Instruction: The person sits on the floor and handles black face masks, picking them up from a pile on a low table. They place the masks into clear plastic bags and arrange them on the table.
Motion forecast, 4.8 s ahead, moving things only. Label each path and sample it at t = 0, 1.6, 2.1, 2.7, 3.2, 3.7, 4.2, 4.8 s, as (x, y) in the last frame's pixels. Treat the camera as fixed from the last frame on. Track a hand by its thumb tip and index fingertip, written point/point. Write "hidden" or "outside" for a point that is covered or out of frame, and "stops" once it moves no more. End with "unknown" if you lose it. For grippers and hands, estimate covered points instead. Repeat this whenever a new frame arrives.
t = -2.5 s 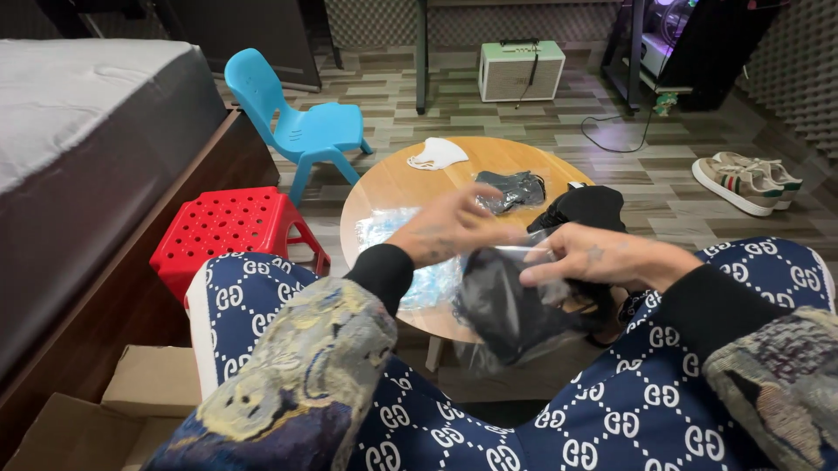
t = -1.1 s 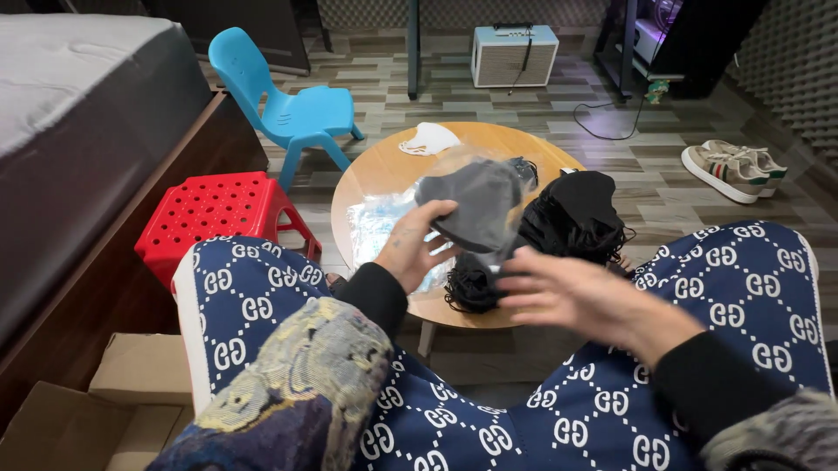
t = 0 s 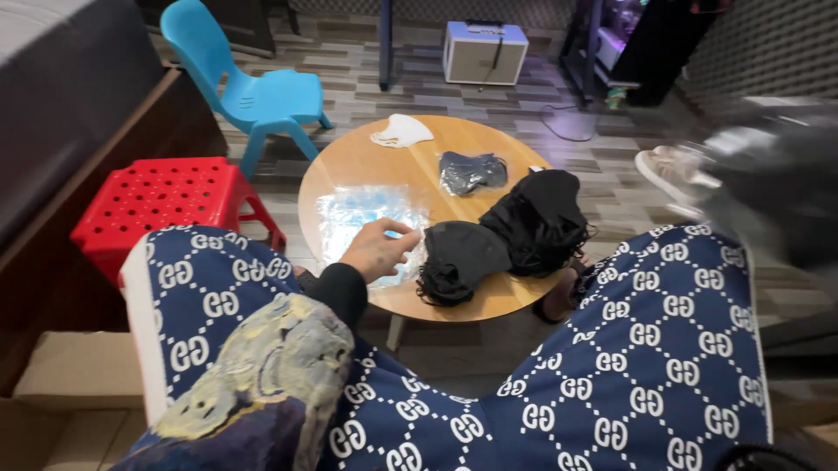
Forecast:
black face mask: (463, 255) (463, 255) (463, 255) (463, 255) (463, 255) (463, 255) (463, 255) (480, 244)
left hand: (423, 235)/(406, 235) (431, 264)/(419, 262) (431, 272)/(422, 269) (422, 268)/(421, 266) (416, 266)/(418, 265) (413, 273)/(416, 272) (416, 274)/(418, 273) (425, 261)/(420, 258)

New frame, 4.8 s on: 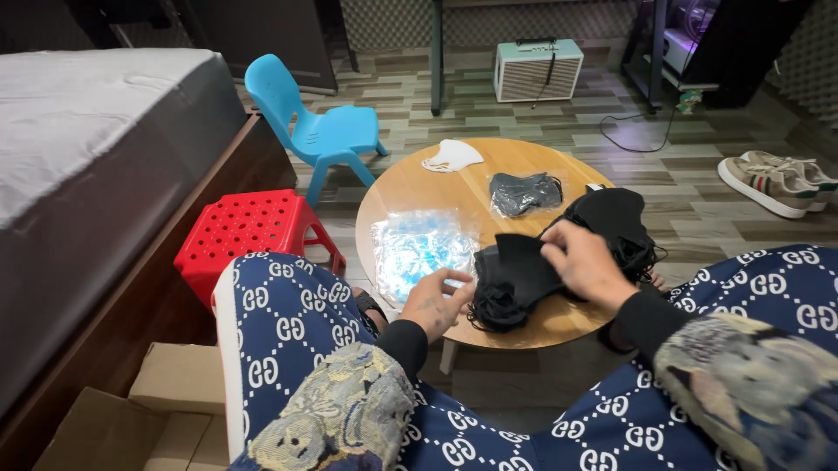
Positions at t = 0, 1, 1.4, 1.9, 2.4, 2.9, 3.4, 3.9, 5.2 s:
black face mask: (530, 268) (476, 295) (478, 297) (471, 291) (457, 269) hidden hidden hidden hidden
black face mask: hidden (516, 267) (516, 267) (527, 266) (509, 300) (502, 295) (507, 295) (512, 292) (466, 284)
left hand: (473, 285)/(468, 282) (470, 272)/(462, 284) (471, 274)/(463, 286) (469, 267)/(462, 277) (474, 262)/(472, 280) (484, 256)/(486, 278) (489, 254)/(483, 268) (477, 249)/(486, 250) (453, 268)/(442, 279)
right hand: (547, 251)/(548, 241) (534, 286)/(541, 257) (537, 291)/(547, 254) (551, 250)/(549, 245) (536, 269)/(523, 274) (524, 278)/(530, 276) (520, 265)/(516, 273) (527, 262)/(520, 285) (528, 290)/(533, 271)

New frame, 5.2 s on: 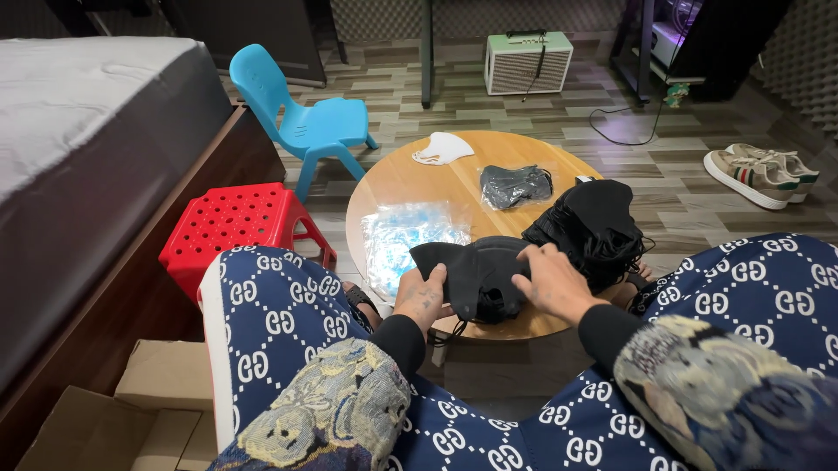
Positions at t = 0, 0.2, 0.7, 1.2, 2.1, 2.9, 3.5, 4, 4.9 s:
black face mask: (456, 275) (455, 273) (458, 273) (452, 250) hidden hidden hidden hidden hidden
black face mask: (503, 264) (503, 264) (514, 265) (520, 283) (497, 281) (501, 279) (471, 274) (463, 274) (462, 273)
left hand: (442, 259)/(431, 270) (444, 259)/(435, 269) (449, 256)/(439, 265) (464, 250)/(456, 262) (475, 244)/(484, 269) (457, 234)/(471, 235) (457, 262)/(455, 277) (451, 257)/(447, 271) (454, 256)/(448, 268)
right hand: (517, 279)/(522, 261) (519, 281)/(531, 251) (534, 255)/(536, 251) (537, 251)/(530, 253) (511, 246)/(511, 246) (519, 247)/(505, 263) (518, 261)/(512, 261) (512, 298)/(512, 286) (545, 268)/(550, 259)

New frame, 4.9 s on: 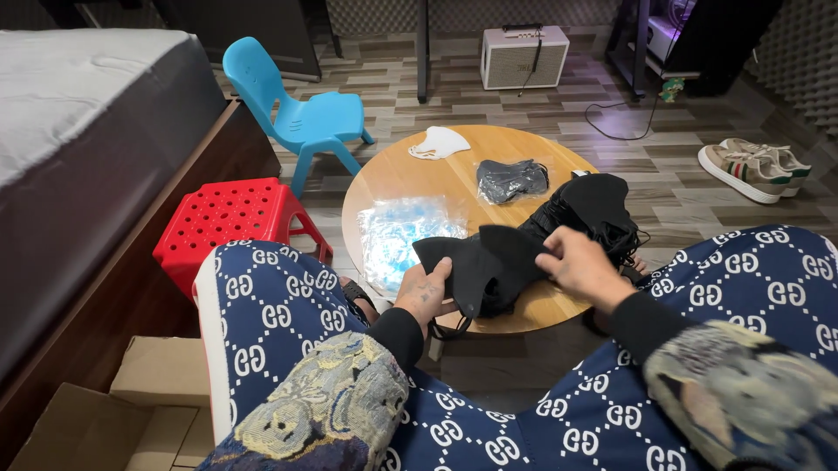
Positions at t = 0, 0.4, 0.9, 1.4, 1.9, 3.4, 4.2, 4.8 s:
black face mask: (516, 255) (561, 243) (488, 268) (489, 271) (497, 269) (451, 265) stops
left hand: (451, 251)/(445, 263) (448, 243)/(448, 255) (475, 259)/(477, 266) (462, 219)/(470, 252) (462, 220)/(472, 226) (445, 252)/(439, 263) stops
right hand: (542, 262)/(547, 254) (586, 220)/(584, 218) (518, 252)/(521, 251) (515, 253)/(522, 246) (515, 242)/(508, 247) (506, 291)/(505, 274) (522, 282)/(536, 262) (540, 248)/(539, 249)

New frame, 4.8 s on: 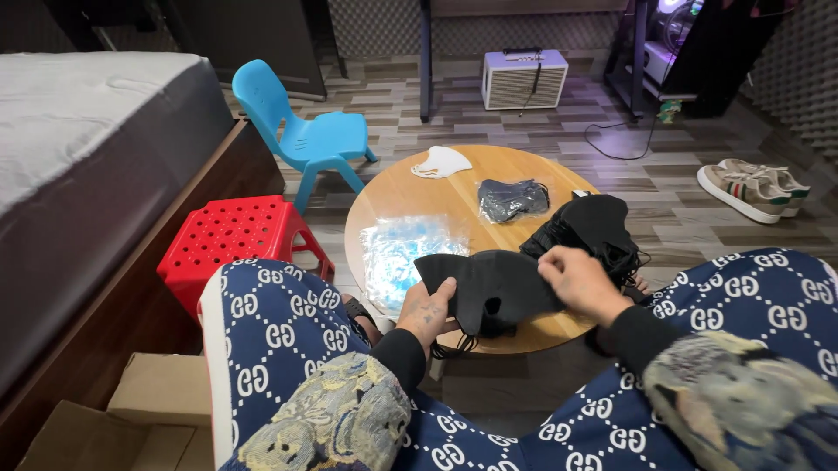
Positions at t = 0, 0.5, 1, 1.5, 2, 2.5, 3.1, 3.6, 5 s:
black face mask: (521, 284) (532, 294) (504, 301) (497, 293) (503, 291) (501, 293) (495, 291) (451, 287) (463, 276)
black face mask: hidden hidden hidden hidden hidden hidden hidden (511, 276) (563, 261)
left hand: (453, 273)/(445, 282) (465, 266)/(458, 278) (489, 277)/(491, 291) (471, 256)/(474, 279) (459, 248)/(470, 246) (457, 247)/(475, 247) (488, 275)/(492, 287) (445, 276)/(433, 282) (458, 266)/(445, 271)
right hand: (543, 269)/(541, 271) (545, 257)/(536, 265) (516, 270)/(519, 272) (514, 262)/(519, 258) (522, 260)/(510, 270) (512, 257)/(510, 284) (503, 252)/(502, 271) (514, 311)/(514, 292) (596, 244)/(590, 239)

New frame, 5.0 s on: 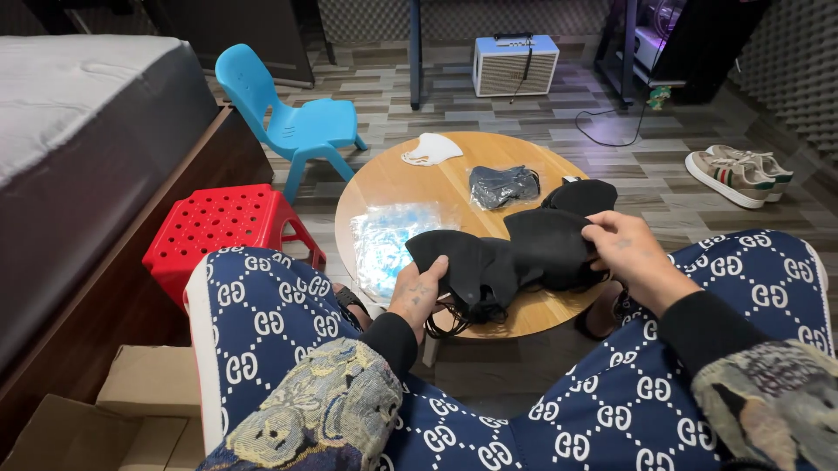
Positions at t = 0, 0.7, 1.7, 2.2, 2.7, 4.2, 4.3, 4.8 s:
black face mask: (553, 246) (480, 274) (494, 277) (491, 278) (469, 277) (447, 269) (447, 265) (438, 254)
black face mask: hidden hidden hidden hidden hidden (511, 261) (518, 249) (498, 275)
left hand: (448, 252)/(435, 258) (474, 265)/(473, 268) (455, 228)/(467, 235) (446, 232)/(463, 235) (457, 268)/(448, 281) (440, 257)/(430, 269) (441, 255)/(432, 266) (453, 257)/(445, 269)
right hand: (584, 229)/(579, 224) (520, 259)/(524, 254) (513, 248)/(507, 270) (508, 247)/(498, 265) (504, 249)/(503, 264) (537, 258)/(540, 250) (547, 244)/(546, 234) (524, 246)/(515, 247)

